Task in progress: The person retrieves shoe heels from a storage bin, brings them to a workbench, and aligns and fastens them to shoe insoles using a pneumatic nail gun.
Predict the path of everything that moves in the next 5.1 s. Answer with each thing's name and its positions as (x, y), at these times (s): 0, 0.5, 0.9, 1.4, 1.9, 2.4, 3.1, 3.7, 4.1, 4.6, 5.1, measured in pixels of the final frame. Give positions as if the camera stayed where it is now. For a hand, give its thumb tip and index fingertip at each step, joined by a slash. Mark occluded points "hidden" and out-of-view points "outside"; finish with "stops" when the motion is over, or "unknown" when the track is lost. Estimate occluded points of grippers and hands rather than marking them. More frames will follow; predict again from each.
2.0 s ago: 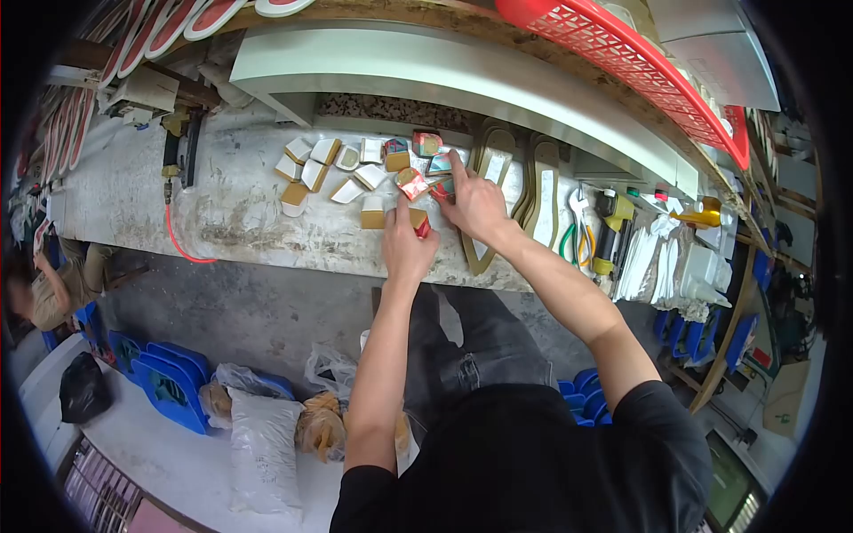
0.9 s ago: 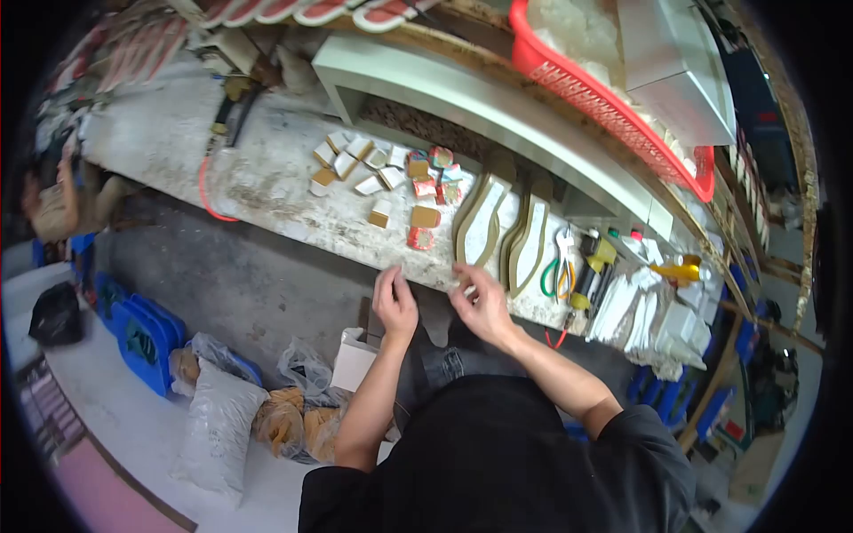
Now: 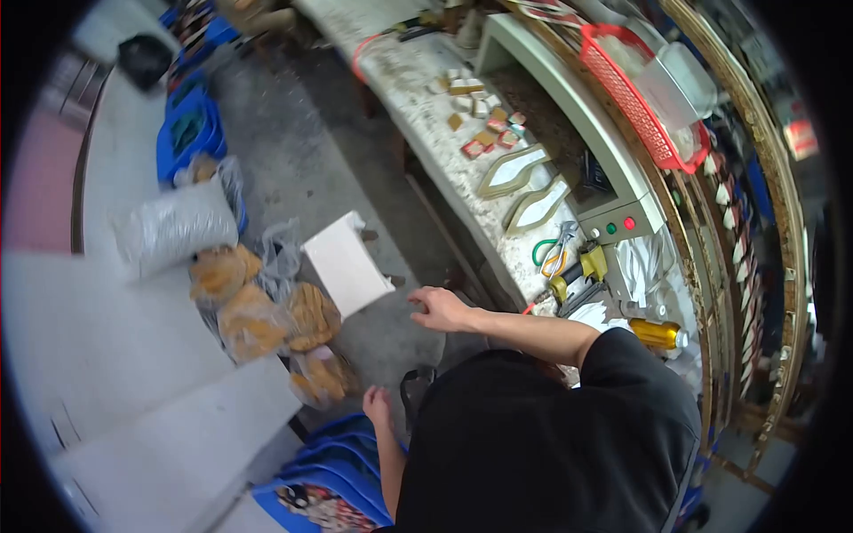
blue and pink floral block heel: hidden hidden hidden hidden hidden hidden (378, 527) (354, 532) (400, 356) (496, 156) (499, 149)
floral block heel with tan base: hidden hidden hidden hidden hidden hidden (357, 525) (431, 445) (528, 295) (538, 162) (532, 159)
left hand: (379, 393)/(374, 387) (375, 515)/(372, 513) outside outside outside outside (381, 531)/(373, 529) (357, 527)/(350, 530) (406, 372)/(393, 361) (495, 156)/(489, 145) (460, 155)/(463, 146)
right hand: (418, 317)/(412, 301) (336, 513)/(328, 506) outside outside outside outside outside (420, 468)/(419, 457) (529, 309)/(528, 295) (532, 155)/(540, 153) (531, 148)/(538, 143)

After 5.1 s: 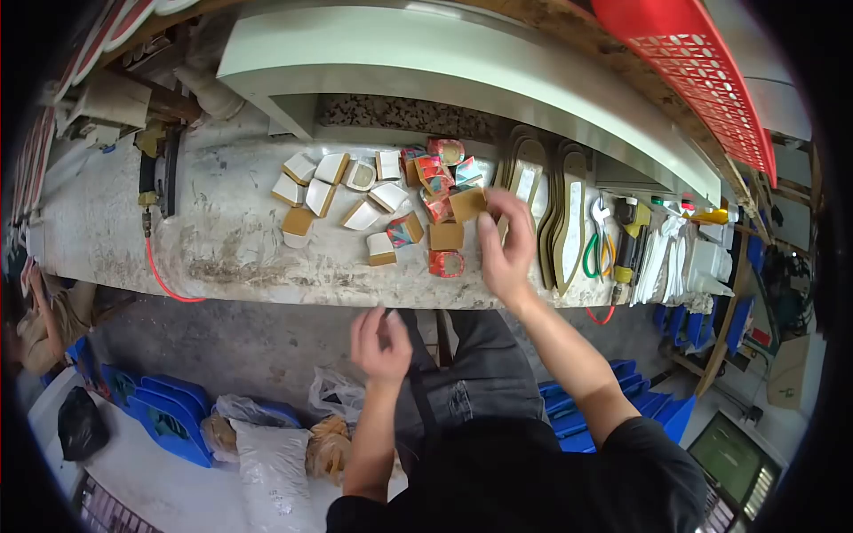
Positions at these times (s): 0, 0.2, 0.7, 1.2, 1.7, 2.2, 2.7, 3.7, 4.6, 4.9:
olive insole with white strip: hidden hidden hidden hidden hidden hidden hidden (547, 248) (460, 326) (461, 329)
red floral block heel: (446, 264) (446, 264) (446, 264) (446, 264) (446, 264) (446, 264) (446, 264) (464, 275) hidden hidden
left hand: (388, 316)/(377, 304) (355, 346)/(349, 344) (398, 308)/(394, 302) (361, 304)/(367, 292) (303, 306)/(271, 280) (345, 203)/(322, 161) (389, 257)/(346, 228) (461, 295)/(468, 282) (439, 314)/(445, 296) (444, 310)/(448, 296)
right hand: (476, 223)/(479, 203) (455, 303)/(454, 301) (433, 314)/(430, 311) (438, 317)/(439, 317) (461, 341)/(492, 330) (410, 284)/(436, 264) (488, 274)/(519, 253) (542, 248)/(576, 235) (467, 332)/(464, 327) (466, 332)/(464, 325)

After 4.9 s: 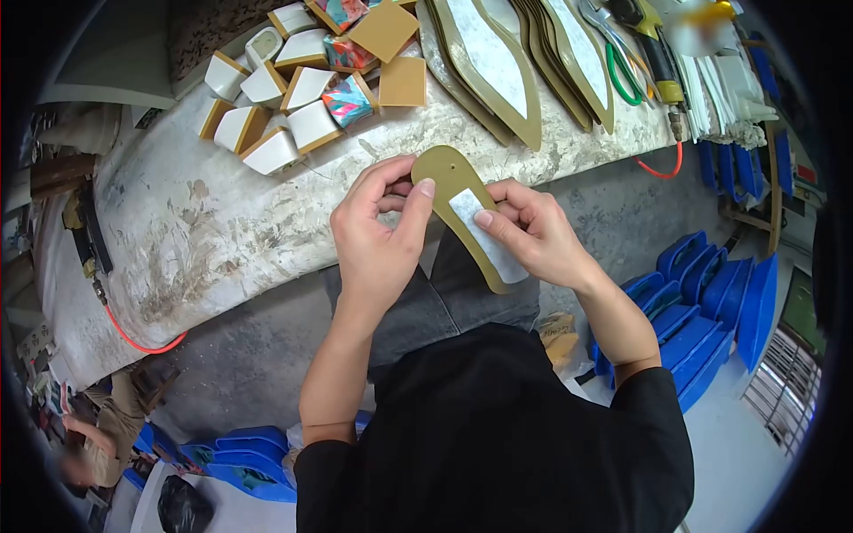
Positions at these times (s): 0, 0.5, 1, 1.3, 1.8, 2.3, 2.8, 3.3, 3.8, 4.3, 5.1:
yellow pneumatic nail gun: (653, 47) (653, 47) (646, 61) (643, 46) (693, 138) (538, 198) (604, 191) (633, 57) stops
olive insole with white strip: (469, 216) (437, 204) (466, 261) (477, 227) (475, 216) (481, 228) (477, 222) (483, 225) (459, 216) (142, 280) (145, 292)
olive insole with white strip: (490, 56) (490, 56) (490, 56) (490, 56) (490, 56) (490, 56) (490, 56) (490, 56) (490, 56) (490, 56) (500, 30)
left hand: (423, 193)/(418, 168) (422, 186)/(420, 184) (404, 214)/(404, 217) (422, 177)/(420, 180) (426, 168)/(421, 176) (425, 168)/(419, 181) (426, 169)/(419, 180) (441, 177)/(429, 180) (433, 230)/(432, 241) (104, 262)/(113, 256) (235, 135)/(231, 121)
right hand: (483, 219)/(476, 210) (460, 185)/(455, 172) (649, 62)/(666, 56) (627, 43)/(639, 55) (681, 183)/(677, 150) (541, 266)/(544, 248) (600, 245)/(599, 215) (641, 78)/(651, 72) (455, 8)/outside (427, 5)/outside (449, 36)/(492, 15)

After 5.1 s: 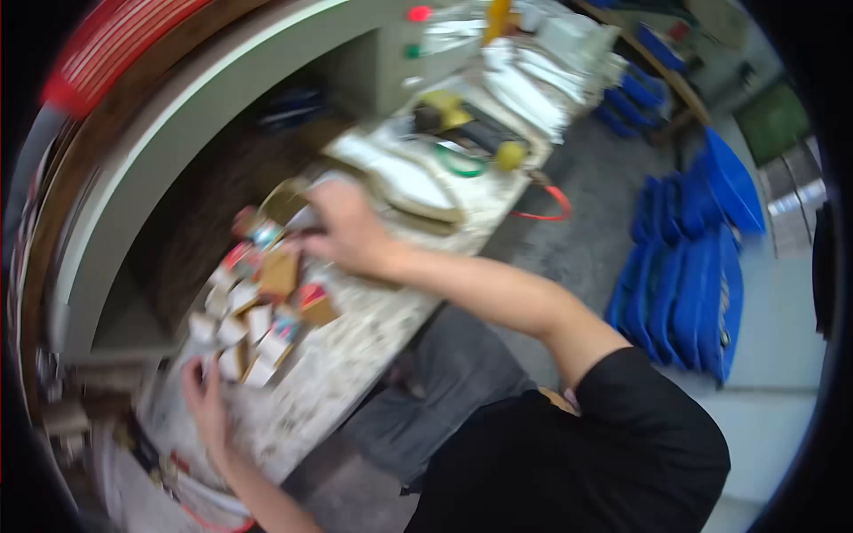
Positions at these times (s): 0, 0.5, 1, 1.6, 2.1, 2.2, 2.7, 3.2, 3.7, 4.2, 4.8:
yellow pneumatic nail gun: (467, 128) (467, 128) (467, 128) (467, 128) (467, 128) (467, 128) (467, 128) (467, 128) (467, 128) (477, 93) (427, 289)
olive insole with white strip: (313, 220) (306, 200) (293, 211) (293, 222) (415, 276) (417, 313) (402, 345) (391, 344) (407, 340) (408, 344) (391, 355)
red floral block heel: (254, 283) (254, 283) (254, 283) (269, 337) (362, 327) (362, 325) hidden hidden hidden hidden hidden
white block heel: (203, 328) (188, 348) (187, 315) (195, 315) stops
left hand: (218, 364)/(211, 354) (207, 347)/(172, 337) (223, 308)/(199, 285) (283, 348)/(247, 321) (374, 338)/(343, 326) (370, 338)/(342, 326) (355, 356)/(343, 337) (354, 343)/(351, 341) (351, 338)/(353, 342) (348, 338)/(352, 343) (342, 333)/(347, 342)
right hand: (297, 239)/(310, 204) (304, 210)/(305, 180) (290, 219)/(291, 181) (294, 218)/(288, 193) (414, 257)/(400, 261) (419, 297)/(409, 303) (400, 333)/(409, 338) (366, 326)/(361, 323) (452, 134)/(458, 112) (466, 122)/(479, 123) (444, 349)/(430, 332)

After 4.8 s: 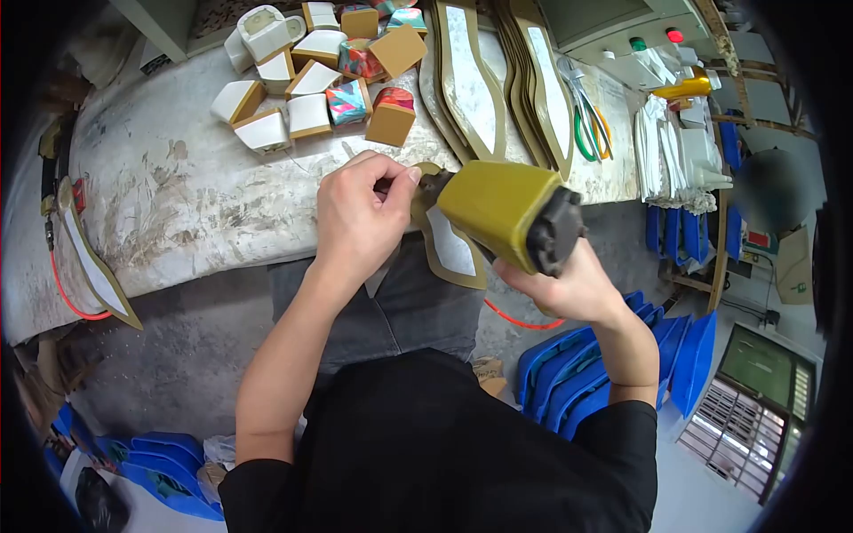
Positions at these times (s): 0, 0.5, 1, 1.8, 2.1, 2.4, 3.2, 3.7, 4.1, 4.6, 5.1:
yellow pneumatic nail gun: (507, 213) (507, 219) (604, 120) (597, 119) stops
olive insole with white strip: (449, 240) (451, 234) (458, 247) (274, 216) (102, 241) (114, 231) (126, 222) (115, 247) stops
olive insole with white strip: (471, 77) (471, 77) (471, 77) (471, 77) (471, 77) (471, 77) (471, 77) (474, 48) (507, 51) (504, 219) (456, 234)
blue and pink floral block heel: (348, 103) (348, 103) (348, 103) (348, 103) (348, 103) (348, 103) (348, 103) (348, 103) (394, 161) (416, 184) hidden
left hand: (405, 179)/(400, 191) (408, 171)/(402, 184) (424, 194)/(416, 193) (240, 223)/(245, 217) (79, 201)/(87, 198) (86, 204)/(94, 207) (89, 201)/(99, 213) (327, 130)/(332, 89) (409, 178)/(412, 130) (427, 199)/(412, 168) (398, 196)/(407, 174)
right hand: (506, 278)/(507, 252) (515, 274)/(514, 244) (605, 143)/(613, 140) (432, 40)/(470, 26) (431, 39)/(472, 28) (435, 44)/(473, 32) (440, 52)/(475, 39) (451, 48)/(494, 38) (471, 53)/(508, 45) (526, 214)/(514, 212) (458, 218)/(453, 221)

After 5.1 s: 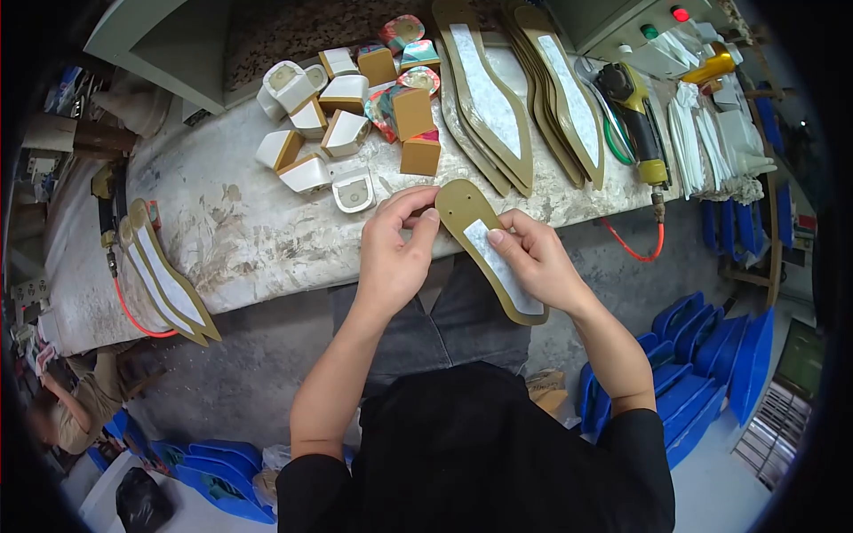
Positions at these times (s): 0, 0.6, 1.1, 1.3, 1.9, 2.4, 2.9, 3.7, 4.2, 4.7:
yellow pneumatic nail gun: (634, 115) (634, 115) (634, 115) (634, 115) (668, 120) (550, 248) (522, 247) (636, 109) (630, 119) (630, 119)
olive insole with white strip: (492, 253) (486, 247) (491, 244) (511, 256) (484, 261) (478, 262) (477, 267) (505, 256) (473, 250) (169, 257)
left hand: (434, 221)/(441, 198) (445, 223)/(440, 205) (450, 214)/(447, 214) (450, 209)/(447, 210) (442, 205)/(439, 209) (433, 208)/(431, 213) (434, 209)/(431, 214) (453, 226)/(443, 223) (465, 252)/(456, 264) (144, 220)/(156, 220)
right hand: (494, 238)/(490, 240) (493, 234)/(487, 224) (499, 213)/(497, 197) (652, 134)/(661, 122) (675, 128)/(674, 140) (547, 312)/(547, 273) (522, 304)/(525, 283) (638, 130)/(654, 114) (446, 44)/(473, 38) (443, 39)/(484, 35)

